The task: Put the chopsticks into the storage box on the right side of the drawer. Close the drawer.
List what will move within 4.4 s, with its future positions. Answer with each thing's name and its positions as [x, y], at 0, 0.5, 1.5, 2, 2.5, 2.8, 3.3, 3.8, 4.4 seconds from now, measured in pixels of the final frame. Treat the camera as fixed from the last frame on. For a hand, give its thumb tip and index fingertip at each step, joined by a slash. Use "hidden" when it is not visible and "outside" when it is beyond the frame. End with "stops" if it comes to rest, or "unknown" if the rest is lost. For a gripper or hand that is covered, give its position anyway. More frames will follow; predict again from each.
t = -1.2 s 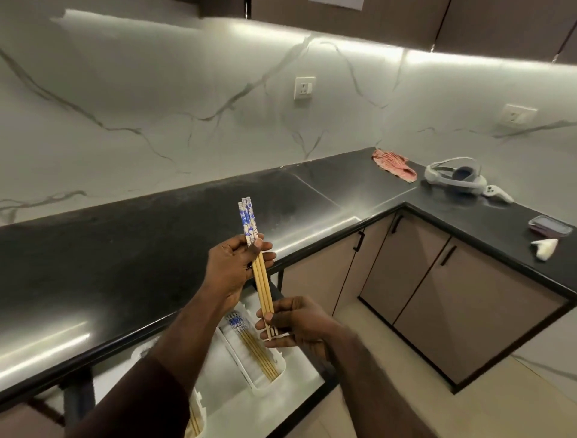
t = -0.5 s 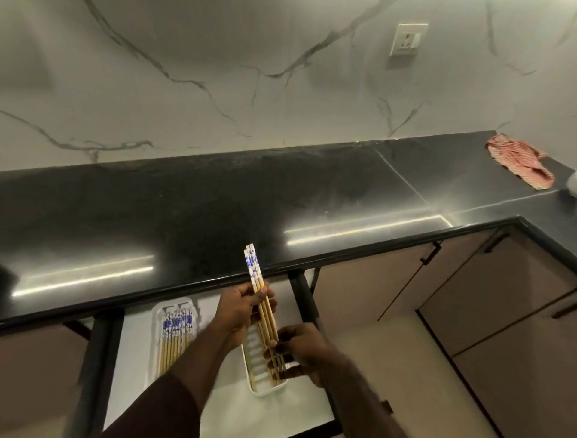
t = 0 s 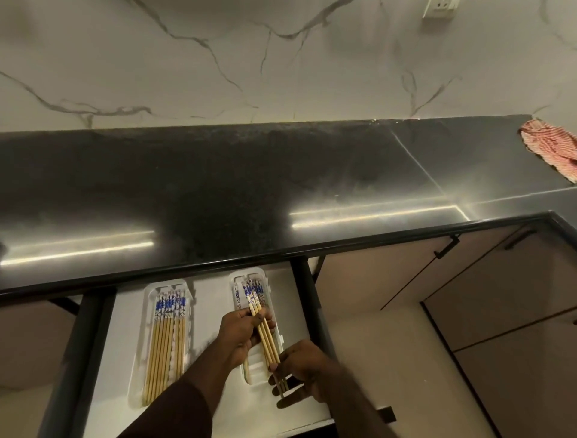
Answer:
bunch of wooden chopsticks with blue-and-white tops: [265, 334] [260, 322] [257, 315] [258, 316] [257, 320] [256, 324] [243, 347] stops
left hand: [264, 314]/[269, 315] [257, 325]/[265, 319] [261, 322]/[268, 315] [261, 320]/[266, 318] [252, 321]/[263, 322] [243, 313]/[261, 315] [197, 298]/[205, 302] [136, 356]/[149, 339] outside
right hand: [274, 372]/[270, 375] [260, 344]/[272, 342] [253, 341]/[264, 338] unknown

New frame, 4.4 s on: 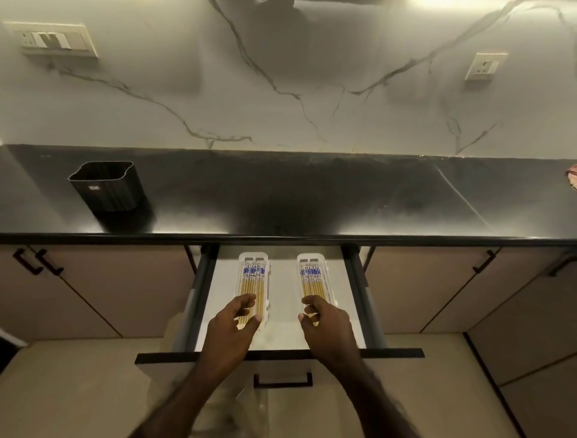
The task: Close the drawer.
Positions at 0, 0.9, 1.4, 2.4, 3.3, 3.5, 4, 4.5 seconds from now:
kitchen drawer with black handle: [282, 316] [282, 316] [283, 322] [285, 285] [284, 266] [283, 264] [284, 260] [284, 259]
left hand: [259, 316]/[255, 297] [238, 374]/[235, 384] [239, 355]/[240, 377] [248, 311]/[246, 302] [254, 277]/[251, 269] stops
right hand: [301, 312]/[304, 297] [301, 377]/[309, 384] [300, 381]/[298, 388] [288, 308]/[290, 309] [289, 274]/[288, 274] [289, 272]/[289, 271] [290, 266]/[294, 266] [286, 260]/[291, 266]

